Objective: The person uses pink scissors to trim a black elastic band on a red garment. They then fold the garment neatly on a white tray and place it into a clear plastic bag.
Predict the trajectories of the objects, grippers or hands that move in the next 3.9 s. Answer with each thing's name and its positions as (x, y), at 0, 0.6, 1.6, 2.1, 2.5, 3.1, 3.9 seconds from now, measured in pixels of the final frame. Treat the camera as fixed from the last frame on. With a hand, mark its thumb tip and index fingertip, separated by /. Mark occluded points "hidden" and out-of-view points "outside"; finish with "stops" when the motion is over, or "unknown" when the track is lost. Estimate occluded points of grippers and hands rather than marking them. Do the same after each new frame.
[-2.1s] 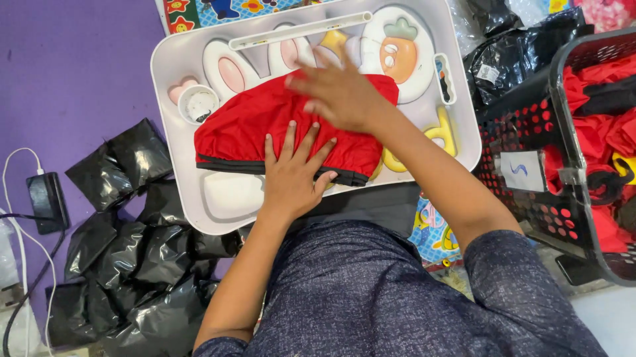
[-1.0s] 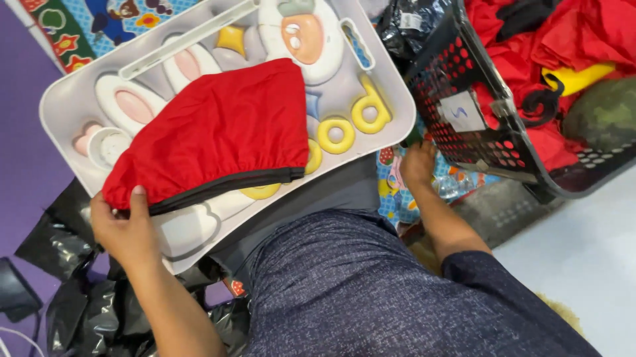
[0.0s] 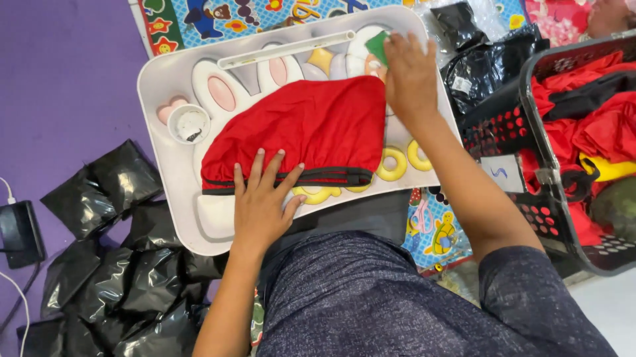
red garment with black elastic trim: (303, 134) (295, 137) (283, 131) (344, 120) (292, 132) (279, 132) (299, 133)
small green pad: (378, 47) (286, 78) (245, 135) (391, 126) (480, 121) (395, 75) (266, 124)
left hand: (304, 195)/(303, 165) (305, 195)/(299, 162) (241, 159)/(220, 153) (223, 170)/(197, 143) (198, 178)/(166, 158) (279, 180)/(266, 149) (186, 183)/(157, 163)
right hand: (382, 72)/(371, 52) (302, 93)/(285, 76) (241, 198)/(244, 138) (475, 113)/(493, 102) (458, 152)/(471, 115) (408, 98)/(392, 81) (287, 119)/(270, 113)

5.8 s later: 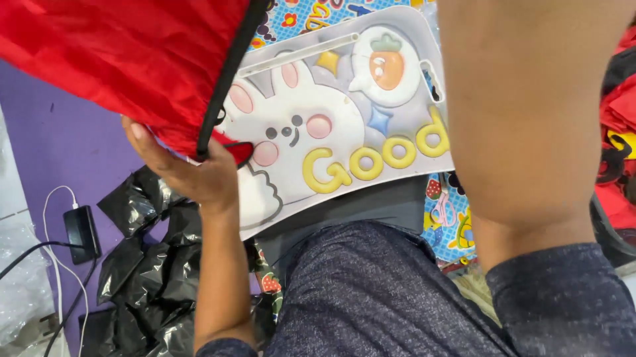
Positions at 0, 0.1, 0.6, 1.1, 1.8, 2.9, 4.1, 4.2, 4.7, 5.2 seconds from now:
red garment with black elastic trim: (129, 60) (170, 61) (290, 118) (284, 120) (291, 138) (300, 136) (319, 120) (316, 125) (319, 133) (318, 132)
small green pad: hidden hidden (444, 101) (411, 74) (357, 95) (294, 43) (218, 127) (240, 117) (408, 44) (422, 216)
left hand: (191, 130)/(142, 127) (165, 137)/(144, 113) (217, 192)/(231, 155) (320, 180)/(316, 146) (340, 193)/(335, 158) (319, 185)/(311, 154) (277, 197)/(258, 167) (277, 198)/(259, 167) (187, 189)/(157, 173) (159, 186)/(160, 178)
right hand: outside (407, 13)/outside (426, 106)/(435, 97) (422, 90)/(410, 68) (367, 99)/(354, 83) (309, 55)/(297, 37) (260, 89)/(250, 80) (266, 86)/(259, 76) (408, 49)/(409, 34) (433, 220)/(430, 210)

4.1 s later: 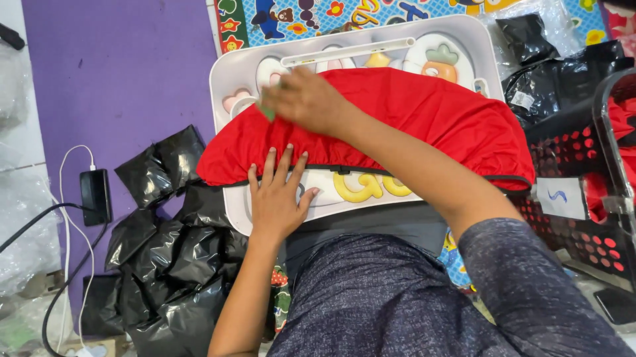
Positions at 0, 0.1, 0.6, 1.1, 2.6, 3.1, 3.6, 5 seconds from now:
red garment with black elastic trim: (373, 119) (369, 123) (367, 131) (362, 130) (378, 121) (422, 107) (364, 110) (347, 120)
small green pad: (266, 109) (293, 103) (497, 53) (458, 231) (467, 229) stops
left hand: (315, 190)/(302, 156) (316, 191)/(303, 157) (230, 167)/(203, 147) (202, 160)/(203, 152) (367, 194)/(376, 161) (426, 181)/(422, 144) (269, 157)/(252, 145) (279, 173)/(280, 164)
right hand: (315, 77)/(307, 66) (321, 74)/(316, 63) (491, 59)/(496, 44) (464, 238)/(461, 227) (530, 152)/(547, 140) (592, 134)/(626, 131) (367, 116)/(384, 104) (390, 145)/(390, 118)

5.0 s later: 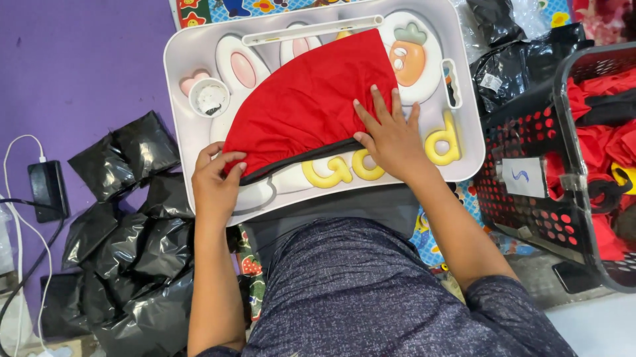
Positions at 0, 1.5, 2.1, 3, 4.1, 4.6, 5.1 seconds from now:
red garment with black elastic trim: (313, 107) (305, 127) (337, 139) (339, 127) (349, 131) (345, 128) (345, 124)
left hand: (243, 165)/(244, 156) (291, 54)/(274, 29) (293, 52)/(288, 54) (283, 62)/(283, 54) (276, 56)/(284, 51) (283, 88)/(292, 79) (289, 96)/(296, 87)
right hand: (357, 133)/(357, 105) (343, 106)/(366, 74) (353, 113)/(347, 68) (355, 89)/(356, 58) (360, 91)/(358, 64) (360, 88)/(359, 61) (360, 86)/(359, 58)

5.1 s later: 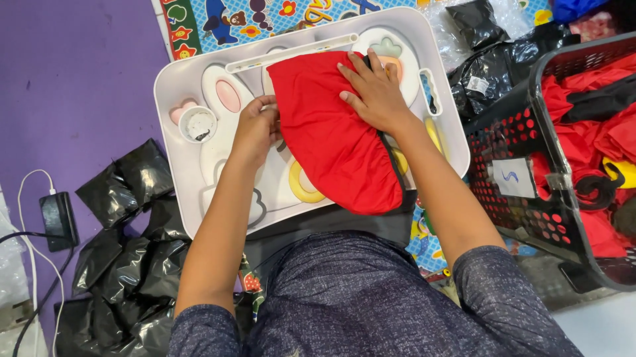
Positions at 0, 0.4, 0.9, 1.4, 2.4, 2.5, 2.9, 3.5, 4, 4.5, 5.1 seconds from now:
red garment with black elastic trim: (333, 131) (316, 124) (309, 116) (316, 124) (310, 105) (309, 104) (306, 101) (314, 95) (323, 94) (324, 90) (321, 100)
left hand: (276, 108)/(283, 99) (272, 113)/(264, 79) (317, 180)/(316, 144) (330, 218)/(330, 177) (300, 142)/(300, 134) (301, 142)/(300, 132) (292, 142)/(294, 128) (278, 151)/(287, 131) (282, 138)/(286, 132) (289, 130)/(290, 127) (296, 128)/(288, 94)
right hand: (345, 93)/(342, 66) (340, 120)/(331, 85) (358, 167)/(344, 124) (353, 211)/(344, 184) (346, 129)/(358, 110) (345, 129)/(351, 108) (331, 170)/(327, 129) (337, 154)/(336, 120) (334, 172)/(346, 130) (339, 153)/(345, 112) (360, 99)/(368, 82)

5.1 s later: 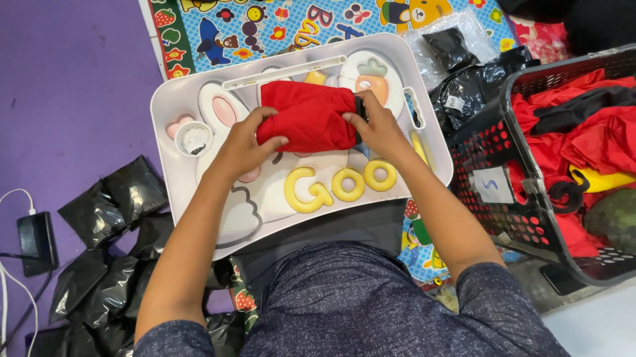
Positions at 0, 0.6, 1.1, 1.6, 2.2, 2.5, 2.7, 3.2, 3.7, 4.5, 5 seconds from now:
red garment with black elastic trim: (308, 117) (307, 114) (300, 117) (300, 116) (312, 126) (313, 136) (315, 138) (313, 139) (314, 145) (319, 144) (306, 132)
left hand: (284, 143)/(277, 111) (281, 112)/(270, 88) (268, 106)/(263, 93) (318, 171)/(317, 146) (319, 186)/(316, 169) (309, 194)/(314, 180) (305, 197)/(310, 184) (306, 193)/(309, 184) (305, 191)/(307, 188) (303, 170)/(265, 145) (277, 164)/(285, 142)
right hand: (344, 117)/(351, 102) (348, 97)/(351, 81) (336, 119)/(325, 101) (324, 159)/(321, 139) (344, 143)/(344, 131) (343, 103)/(348, 100) (355, 101)/(357, 99) (340, 140)/(344, 134) (327, 143)/(321, 120) (309, 165)/(302, 135) (341, 126)/(334, 91)

